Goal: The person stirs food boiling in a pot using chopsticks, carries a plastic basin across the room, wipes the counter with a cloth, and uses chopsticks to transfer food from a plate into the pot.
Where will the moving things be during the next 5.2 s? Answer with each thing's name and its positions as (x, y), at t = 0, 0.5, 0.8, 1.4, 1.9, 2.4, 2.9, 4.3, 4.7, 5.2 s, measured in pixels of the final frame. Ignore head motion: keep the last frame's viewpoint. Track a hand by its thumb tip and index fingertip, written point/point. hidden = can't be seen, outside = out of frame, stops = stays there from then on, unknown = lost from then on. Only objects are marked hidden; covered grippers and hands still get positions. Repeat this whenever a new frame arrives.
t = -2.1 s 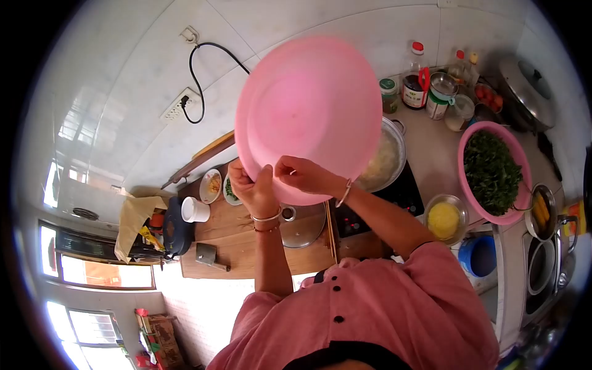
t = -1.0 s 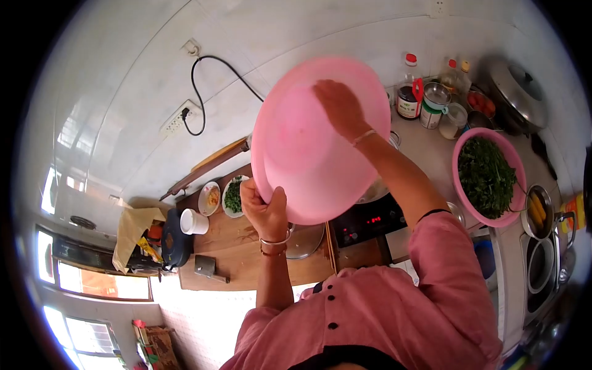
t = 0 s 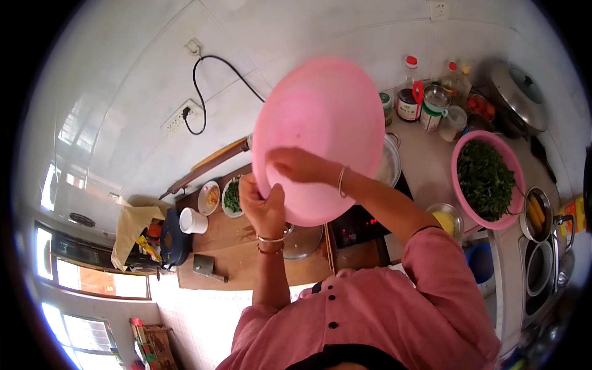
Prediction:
empty pink plastic basin: (318, 139) (304, 136) (311, 133) (319, 134) (314, 123) (318, 117) (326, 105) (270, 157) (254, 178) (227, 249)
left hand: (276, 184)/(265, 179) (255, 176)/(251, 188) (268, 168)/(262, 180) (278, 172)/(271, 183) (283, 167)/(278, 174) (291, 165)/(288, 169) (298, 163)/(299, 167) (238, 198)/(231, 201) (225, 221)/(219, 224) (212, 284)/(210, 284)
right hand: (274, 173)/(267, 170) (317, 153)/(317, 150) (286, 186)/(282, 183) (329, 149)/(327, 146) (331, 142)/(329, 140) (344, 101)/(340, 97) (324, 148)/(323, 146) (319, 152)/(316, 149) (290, 164)/(286, 162) (240, 227)/(234, 229)

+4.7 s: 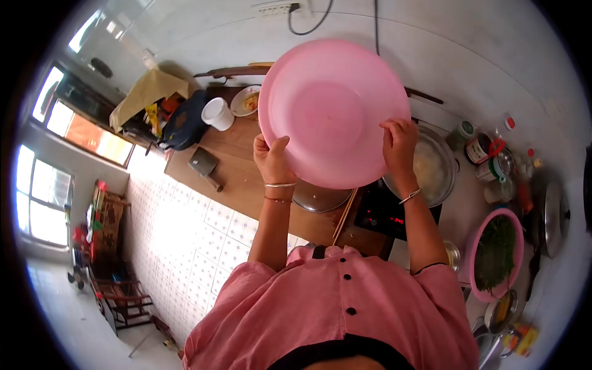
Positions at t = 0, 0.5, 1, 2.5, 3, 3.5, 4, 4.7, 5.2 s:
empty pink plastic basin: (333, 113) (248, 162) (235, 166) stops
left hand: (284, 137)/(274, 136) (211, 190)/(207, 189) (206, 185)/(189, 181) (423, 144)/(430, 148) (431, 160)/(434, 161) (417, 152)/(423, 153) (375, 169)/(375, 167) (347, 210)/(343, 207) (334, 218)/(333, 212)
right hand: (389, 127)/(387, 123) (280, 149)/(273, 148) (263, 158)/(257, 158) (428, 151)/(425, 145) (431, 154)/(433, 147) (413, 160)/(416, 153) (418, 156)/(418, 158) (360, 187)/(360, 185) (335, 224)/(333, 216)

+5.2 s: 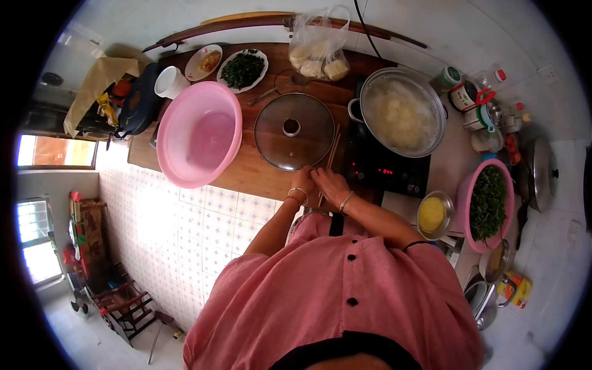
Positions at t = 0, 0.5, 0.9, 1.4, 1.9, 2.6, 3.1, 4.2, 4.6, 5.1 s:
pair of wooden chopsticks: (330, 162) (328, 163) (368, 119) (445, 116) (441, 117) (435, 118) (432, 113) (443, 114) (423, 107) (442, 115)
left hand: (316, 176)/(314, 169) (321, 184)/(322, 176) (332, 154)/(335, 149) (429, 133)/(429, 108) (440, 141)/(455, 123) (396, 131)/(396, 113) (371, 115)/(364, 93) (368, 120)/(356, 95) (363, 118)/(356, 98) (360, 115)/(357, 98)
right hand: (319, 183)/(316, 174) (320, 180)/(318, 179) (336, 152)/(335, 148) (427, 120)/(428, 116) (422, 132)/(424, 126) (426, 123)/(421, 122) (423, 120)/(419, 117) (445, 115)/(440, 114) (416, 111)/(412, 110) (447, 117)/(442, 116)

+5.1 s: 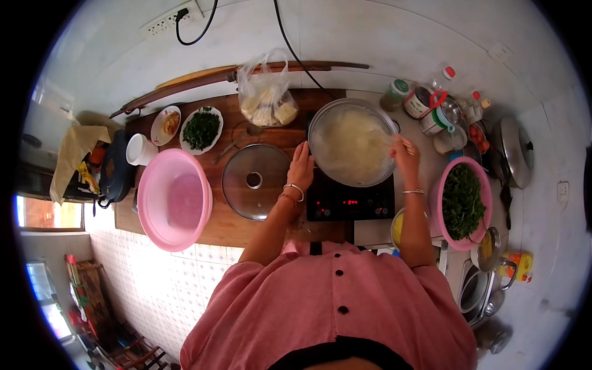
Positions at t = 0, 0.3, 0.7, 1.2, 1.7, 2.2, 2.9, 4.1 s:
pair of wooden chopsticks: (387, 141) (361, 154) (386, 141) (395, 143) (358, 160) (360, 146) (371, 154) (386, 160)
right hand: (396, 137)/(392, 136) (362, 150)/(356, 149) (397, 140)/(393, 138) (408, 141)/(404, 142) (368, 157)/(362, 156) (367, 146)/(362, 145) (378, 150)/(373, 149) (395, 150)/(391, 154)

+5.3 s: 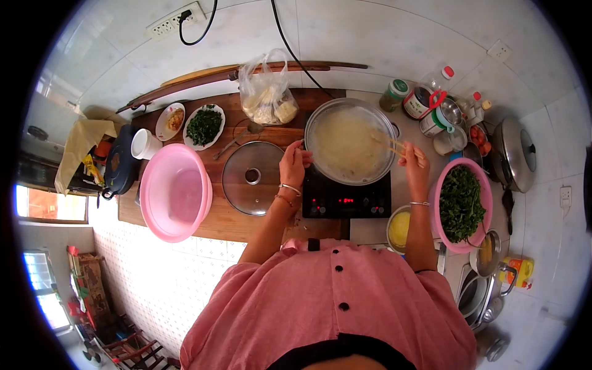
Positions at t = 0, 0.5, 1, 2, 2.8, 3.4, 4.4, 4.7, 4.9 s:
pair of wooden chopsticks: (394, 147) (357, 168) (390, 144) (381, 158) (383, 156) (368, 151) (385, 150) (380, 143) (355, 148)
left hand: (298, 148)/(302, 143) (310, 148)/(313, 154) (305, 146)/(307, 137) (310, 142)/(312, 135) (320, 151)/(321, 152) (373, 174)/(372, 167) (348, 166)/(346, 166) (328, 157)/(324, 155) (324, 155)/(319, 154)
right hand: (409, 145)/(403, 145) (362, 163)/(359, 160) (401, 139)/(396, 138) (392, 152)/(386, 152) (410, 151)/(398, 153) (396, 155)/(385, 152) (406, 152)/(399, 149) (388, 142)/(383, 143) (363, 145)/(358, 145)

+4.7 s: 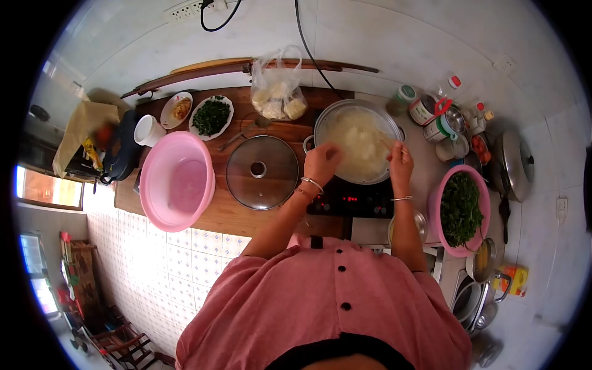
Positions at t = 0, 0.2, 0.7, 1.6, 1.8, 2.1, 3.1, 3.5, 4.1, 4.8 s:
pair of wooden chopsticks: (388, 144) (365, 147) (373, 150) (364, 154) (387, 154) (392, 142) (316, 197) (300, 215) (301, 196) (301, 196)
glass pot lid: (262, 171) (262, 171) (262, 171) (262, 171) (262, 171) (262, 171) (262, 171) (262, 171) (262, 171) (253, 180)
left hand: (339, 153)/(335, 151) (334, 152)/(330, 150) (340, 148)/(338, 144) (299, 153)/(296, 142) (315, 153)/(312, 143) (313, 159)/(311, 150) (274, 168)/(270, 160) (264, 186)/(260, 178) (249, 195)/(245, 187) (234, 196)/(226, 180)
right hand: (396, 143)/(391, 144) (373, 144)/(367, 144) (383, 147)/(377, 148) (372, 150)/(367, 149) (394, 150)/(388, 151) (403, 141)/(398, 141) (331, 215)/(328, 207) (294, 231)/(293, 224) (266, 192)/(265, 179) (242, 184)/(241, 174)

